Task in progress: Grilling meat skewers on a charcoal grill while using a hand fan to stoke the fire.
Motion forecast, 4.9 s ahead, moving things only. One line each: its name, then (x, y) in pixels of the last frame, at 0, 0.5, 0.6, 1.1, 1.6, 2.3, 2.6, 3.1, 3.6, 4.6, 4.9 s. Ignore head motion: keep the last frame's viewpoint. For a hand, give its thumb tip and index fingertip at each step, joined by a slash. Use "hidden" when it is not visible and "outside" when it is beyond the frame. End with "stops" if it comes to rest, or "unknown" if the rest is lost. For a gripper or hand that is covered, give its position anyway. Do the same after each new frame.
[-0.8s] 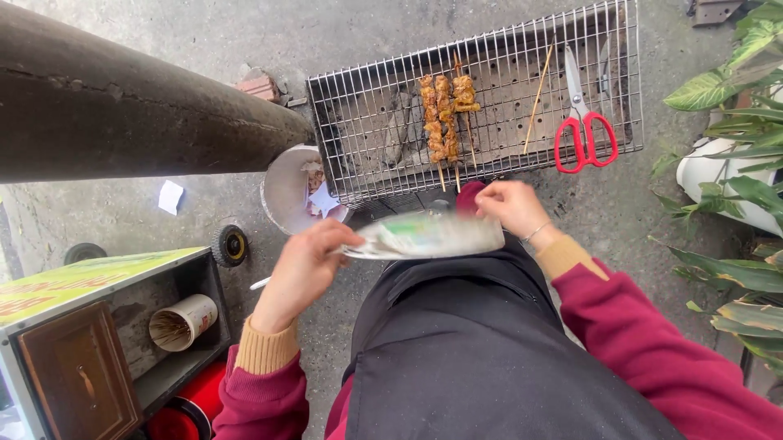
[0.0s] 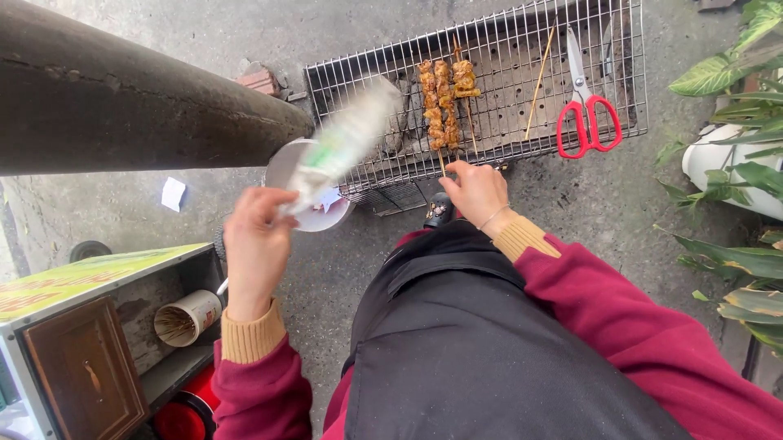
white and green hand fan: (343, 142) (328, 142) (339, 146) (375, 181) (339, 121) (390, 181) (398, 209) (413, 193) (390, 137) (436, 228) (442, 233)
long slim meat skewer: (431, 106) (412, 107) (422, 109) stops
left hand: (289, 218)/(297, 201) (280, 222)/(290, 200) (287, 219)/(296, 198) (304, 225)/(320, 211) (291, 209)/(306, 191) (318, 226)/(335, 208) (324, 232)/(343, 219) (335, 227)/(357, 215) (329, 215)/(343, 194) (357, 241)/(376, 232) (362, 238)/(384, 235)
right hand: (445, 179)/(449, 170) (438, 175)/(441, 179) (434, 176)/(439, 183) (459, 189)/(456, 188) (453, 177)/(452, 175) (452, 174)/(446, 176) (453, 179)/(453, 181) (481, 187)/(477, 183) (477, 148)/(484, 147) (498, 216)/(496, 213) (496, 219)/(494, 216)

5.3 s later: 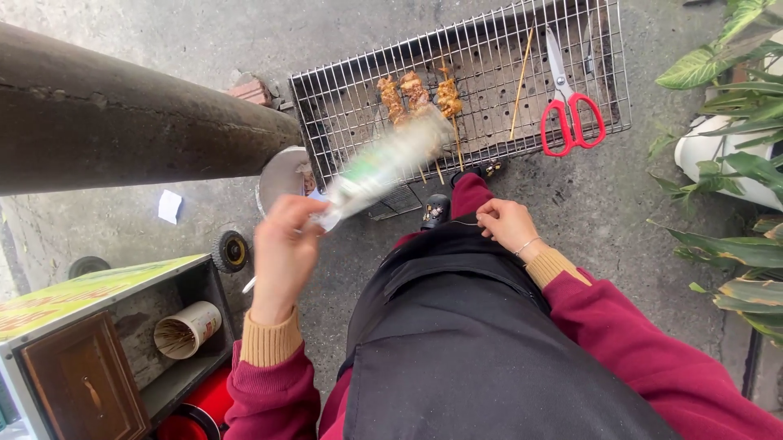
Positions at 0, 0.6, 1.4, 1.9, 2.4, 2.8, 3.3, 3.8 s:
white and green hand fan: (385, 164) (363, 157) (401, 227) (403, 217) (335, 139) (399, 229) (369, 168) (365, 160)
long thick meat skewer: (417, 98) (417, 98) (417, 98) (417, 98) (423, 119) (424, 120) (430, 115) (434, 117)
left hand: (317, 224)/(329, 210) (305, 231)/(315, 215) (318, 249)/(338, 238) (325, 251)/(346, 237) (287, 228)/(300, 209) (327, 255)/(348, 244) (310, 235)/(323, 217) (308, 232)/(319, 211)
right hand: (480, 220)/(477, 217) (476, 219)/(472, 217) (475, 218)/(471, 217) (471, 219)/(470, 223) (440, 182)/(434, 185) (445, 180)/(440, 184) stops

